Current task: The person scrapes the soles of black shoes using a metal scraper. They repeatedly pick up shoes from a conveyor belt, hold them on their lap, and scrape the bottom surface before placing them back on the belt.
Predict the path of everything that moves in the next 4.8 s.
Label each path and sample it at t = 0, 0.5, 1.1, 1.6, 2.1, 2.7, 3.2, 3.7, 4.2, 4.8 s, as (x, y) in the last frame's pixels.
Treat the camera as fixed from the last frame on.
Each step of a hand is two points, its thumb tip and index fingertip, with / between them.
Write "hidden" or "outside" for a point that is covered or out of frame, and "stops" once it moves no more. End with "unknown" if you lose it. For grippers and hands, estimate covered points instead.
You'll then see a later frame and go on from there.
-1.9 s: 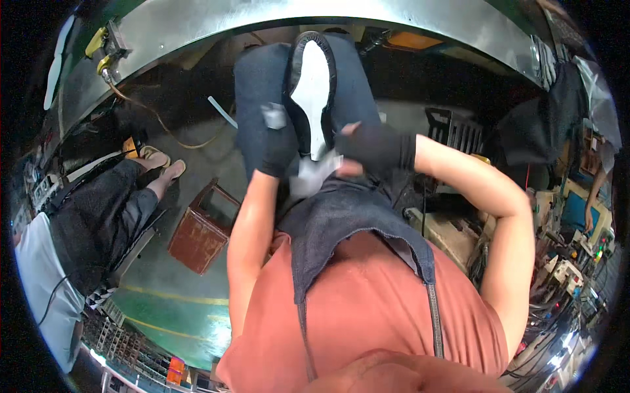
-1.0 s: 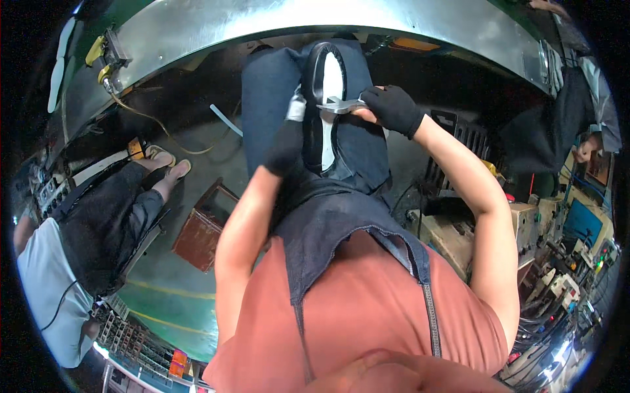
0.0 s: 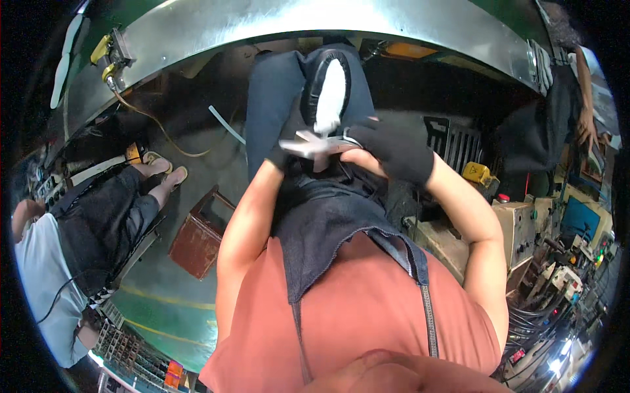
metal scraper tool (plier-like): (325, 147) (316, 176) (363, 159) (366, 107) hidden hidden (398, 115) (352, 136) (339, 137) (330, 123)
black shoe with white sole: (327, 106) (327, 110) (315, 88) outside outside outside outside hidden hidden hidden
black shoe with white sole: hidden hidden outside outside outside (244, 61) (327, 134) (325, 127) (318, 128) (310, 115)
left hand: (322, 114)/(315, 95) (331, 129)/(308, 96) (312, 70)/(316, 60) outside outside (222, 77)/(200, 54) (315, 84)/(307, 87) (299, 76)/(335, 82) (290, 71)/(326, 78) (277, 65)/(314, 73)
right hand: (351, 149)/(359, 137) (340, 170)/(347, 151) (367, 166)/(364, 172) (367, 111)/(367, 134) (357, 60)/(358, 62) outside (391, 107)/(384, 89) (368, 140)/(332, 158) (351, 139)/(327, 158) (335, 134)/(325, 148)

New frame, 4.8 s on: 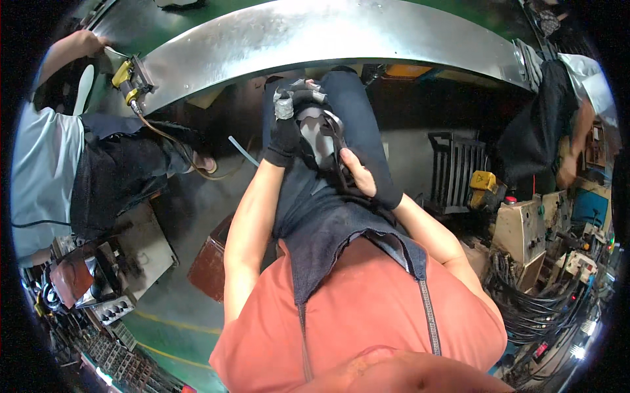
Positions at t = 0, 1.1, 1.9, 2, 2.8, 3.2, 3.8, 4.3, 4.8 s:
metal scraper tool (plier-like): (337, 142) (351, 191) (354, 186) (358, 193) (388, 212) (377, 212) (379, 211) (373, 207) (361, 126)
black shoe with white sole: (318, 138) (327, 174) (323, 161) (326, 170) (354, 188) (343, 189) (342, 184) (341, 182) (328, 122)
left hand: (285, 94)/(318, 100) (317, 182)/(316, 146) (283, 128)/(314, 115) (282, 139)/(316, 124) (295, 150)/(308, 140) (331, 184)/(317, 142) (330, 174)/(313, 139) (326, 156)/(324, 142) (334, 141)/(304, 105)
right hand: (342, 152)/(334, 166) (352, 196)/(347, 189) (349, 178)/(345, 172) (354, 187)/(351, 180) (366, 212)/(364, 204) (365, 215)/(360, 203) (364, 214)/(360, 203) (363, 204)/(360, 192) (360, 150)/(355, 157)

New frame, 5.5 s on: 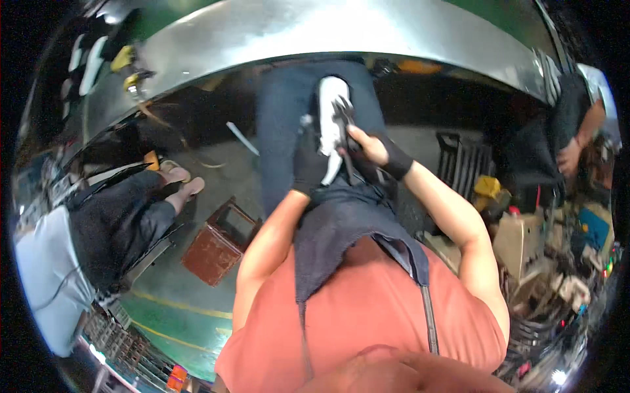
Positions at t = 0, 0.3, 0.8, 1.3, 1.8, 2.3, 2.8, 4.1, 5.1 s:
metal scraper tool (plier-like): (345, 123) (349, 120) (351, 113) (353, 113) (345, 118) (341, 123) (338, 123) (356, 170) (325, 136)
black shoe with white sole: (334, 128) (339, 129) (335, 129) (337, 128) (332, 131) (335, 126) (326, 128) (328, 204) (303, 134)
left hand: (338, 138)/(332, 127) (338, 136)/(324, 116) (269, 112)/(268, 99) (98, 171)/(90, 160) (38, 247)/(31, 260) (338, 156)/(307, 131) (333, 151)/(305, 123) (327, 208)/(324, 179) (278, 92)/(297, 89)
right hand: (347, 129)/(336, 142) (359, 121)/(369, 122) (363, 116)/(376, 117) (364, 117)/(378, 118) (359, 122)/(372, 123) (354, 129)/(369, 125) (350, 131)/(369, 129) (343, 199)/(350, 185) (325, 151)/(318, 168)

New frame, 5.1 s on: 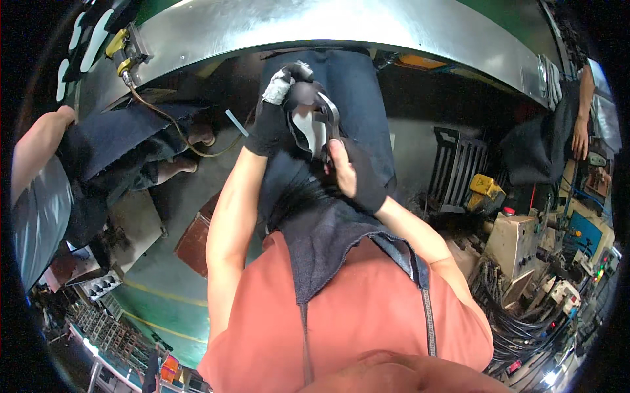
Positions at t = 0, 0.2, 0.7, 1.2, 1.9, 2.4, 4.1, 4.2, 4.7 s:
metal scraper tool (plier-like): (331, 126) (343, 135) (398, 176) (358, 164) (381, 180) (364, 195) (352, 107) (354, 110) (366, 121)
black shoe with white sole: (309, 123) (316, 123) (326, 145) (338, 185) (335, 178) (328, 179) (343, 118) stops
left hand: (285, 78)/(305, 75) (298, 88)/(320, 90) (318, 122)/(331, 123) (327, 167)/(342, 164) (325, 196)/(322, 177) (321, 189)/(312, 164) (341, 130)/(315, 108) (347, 130)/(317, 107) (337, 101)/(319, 79)
right hand: (331, 141)/(322, 158) (341, 155)/(331, 157) (415, 189)/(400, 189) (337, 211)/(348, 164) (336, 218)/(351, 171) (352, 214)/(344, 178) (371, 114)/(384, 114) (370, 117)/(388, 115) (378, 116)/(396, 140)

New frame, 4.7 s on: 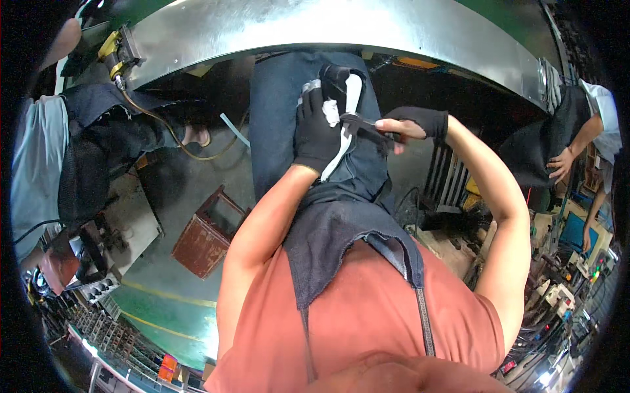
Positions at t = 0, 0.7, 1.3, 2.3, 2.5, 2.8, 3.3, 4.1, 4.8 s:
metal scraper tool (plier-like): (364, 127) (356, 163) (349, 146) (415, 139) (399, 145) (348, 148) (334, 141) (352, 123) (333, 134)
black shoe with white sole: (340, 120) (334, 130) (338, 119) (298, 134) (334, 123) (347, 123) (310, 106) (338, 113) (332, 115)
left hand: (335, 106)/(317, 83) (315, 162)/(316, 153) (335, 158)/(322, 136) (306, 107)/(278, 78) (327, 132)/(307, 106) (336, 154)/(318, 122) (310, 124)/(285, 111) (328, 112)/(324, 120) (340, 145)/(323, 101)
right hand: (376, 122)/(394, 146) (367, 171)/(368, 178) (361, 155)/(364, 156) (416, 155)/(407, 169) (407, 158)/(400, 165) (359, 152)/(377, 150) (356, 147)/(361, 142) (369, 139)/(375, 137) (358, 150)/(366, 136)

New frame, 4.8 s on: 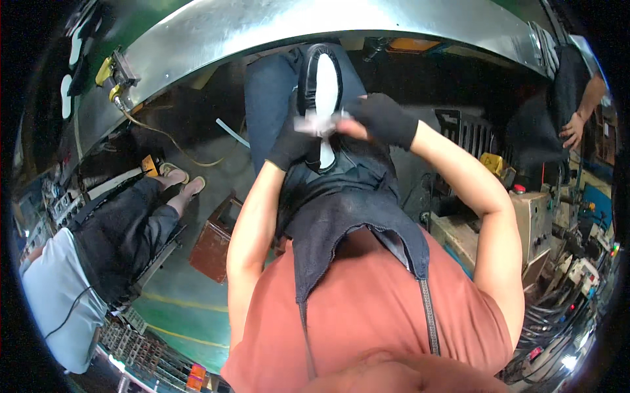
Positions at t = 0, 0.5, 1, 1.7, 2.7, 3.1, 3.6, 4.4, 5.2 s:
metal scraper tool (plier-like): (321, 123) (386, 122) (359, 114) (351, 82) hidden hidden hidden (319, 121) (332, 196)
black shoe with white sole: (321, 106) (318, 108) outside outside hidden hidden hidden hidden hidden
black shoe with white sole: hidden hidden outside outside outside (260, 122) (302, 147) (251, 130) (291, 148)
left hand: (333, 134)/(310, 94) (322, 124)/(322, 112) outside outside outside (301, 88)/(298, 63) (341, 99)/(331, 85) (271, 67)/(284, 59) (250, 149)/(285, 110)
right hand: (347, 134)/(355, 121) (386, 133)/(372, 150) (360, 117)/(355, 141) (351, 76)/(349, 103) (348, 61)/(347, 81) (305, 67)/(306, 81) (272, 89)/(272, 95) (332, 118)/(317, 123) (339, 198)/(337, 182)

